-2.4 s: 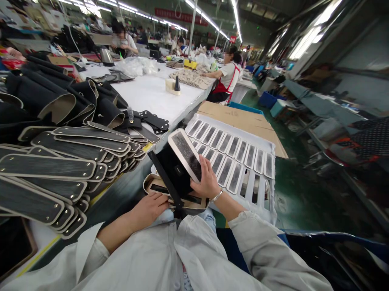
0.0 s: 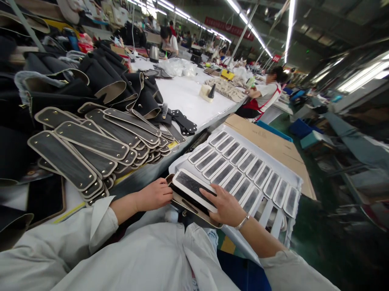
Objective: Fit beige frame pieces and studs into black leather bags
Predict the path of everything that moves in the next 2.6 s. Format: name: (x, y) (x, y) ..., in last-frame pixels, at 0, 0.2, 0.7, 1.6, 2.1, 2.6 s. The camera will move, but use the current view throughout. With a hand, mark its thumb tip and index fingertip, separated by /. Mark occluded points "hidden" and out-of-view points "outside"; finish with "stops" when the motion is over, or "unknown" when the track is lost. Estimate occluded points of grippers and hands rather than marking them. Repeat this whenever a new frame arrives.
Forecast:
black bag liner with beige-framed base: (194, 191) (189, 193) (186, 198) (194, 198) stops
left hand: (171, 198)/(170, 199) (168, 199)/(170, 200) (167, 198)/(172, 198) (183, 210)/(194, 204) (193, 221)/(212, 214) (194, 219)/(212, 214)
right hand: (211, 211)/(199, 191) (202, 209)/(192, 195) (202, 221)/(190, 198) (203, 209)/(198, 196) (223, 203)/(218, 200) (221, 221)/(228, 229)

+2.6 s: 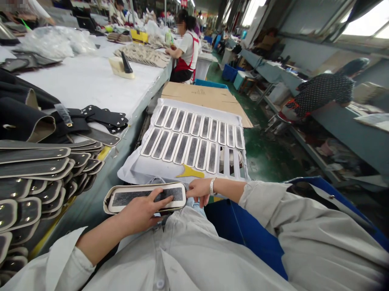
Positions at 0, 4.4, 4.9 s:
left hand: (157, 216)/(172, 198) (113, 194)/(109, 203) (101, 190)/(110, 206)

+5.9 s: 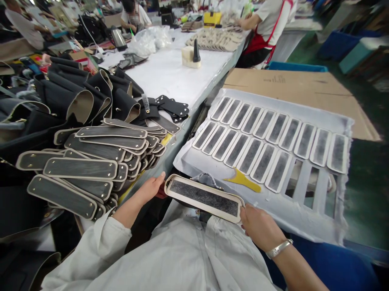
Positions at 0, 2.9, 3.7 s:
right hand: (247, 215)/(242, 219) (250, 215)/(247, 219) (255, 219)/(248, 218)

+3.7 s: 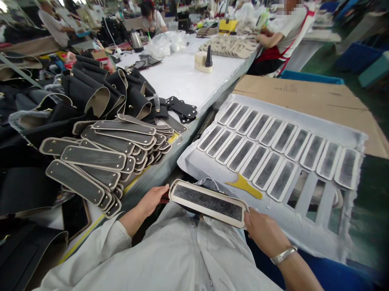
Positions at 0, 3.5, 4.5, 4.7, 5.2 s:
black leather bag shell with beige interior: (205, 213) (203, 215) (195, 210) stops
black bag liner with beige-framed base: (208, 202) (205, 202) (199, 201) stops
left hand: (171, 185)/(174, 192) (196, 205)/(196, 193) (224, 221)/(228, 216) stops
right hand: (253, 222)/(247, 221) (237, 213)/(242, 213) unknown

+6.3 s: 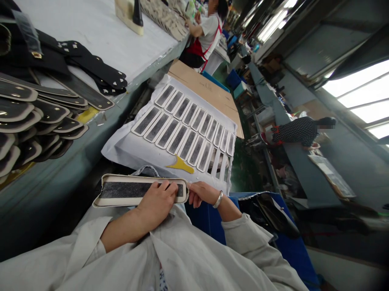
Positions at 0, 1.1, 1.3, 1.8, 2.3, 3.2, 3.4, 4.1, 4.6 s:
black leather bag shell with beige interior: (139, 199) (147, 204) (150, 204) (148, 201) (146, 204) (153, 211) stops
black bag liner with beige-framed base: (142, 190) (148, 191) (150, 190) (149, 191) (147, 190) (155, 196) stops
left hand: (172, 197)/(176, 191) (151, 195)/(155, 180) (89, 177)/(82, 181) (109, 188)/(92, 188) (117, 185)/(120, 170) (173, 186)/(178, 188) (175, 187)/(178, 189) (177, 186)/(175, 189) (175, 187)/(173, 189)
right hand: (185, 185)/(189, 199) (182, 190)/(189, 197) (181, 189)/(188, 195) (182, 190)/(189, 196) (183, 190)/(188, 188) (183, 185)/(184, 189) (184, 187)/(183, 190) (184, 185)/(187, 190) (180, 186)/(183, 186)

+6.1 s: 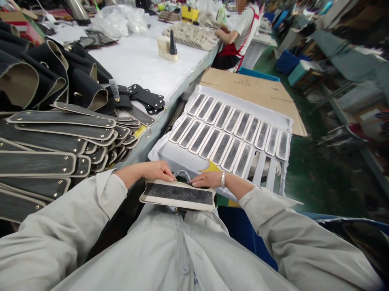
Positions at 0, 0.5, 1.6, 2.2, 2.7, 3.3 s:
left hand: (172, 183)/(176, 182) (170, 186)/(177, 187) (165, 185)/(174, 183) (154, 181)/(161, 179) (153, 183)/(161, 179) (152, 180)/(158, 177)
right hand: (192, 187)/(187, 185) (187, 186)/(180, 185) (173, 184)/(172, 186) (172, 184)/(169, 183) (162, 183)/(160, 182) (153, 181)/(157, 185)

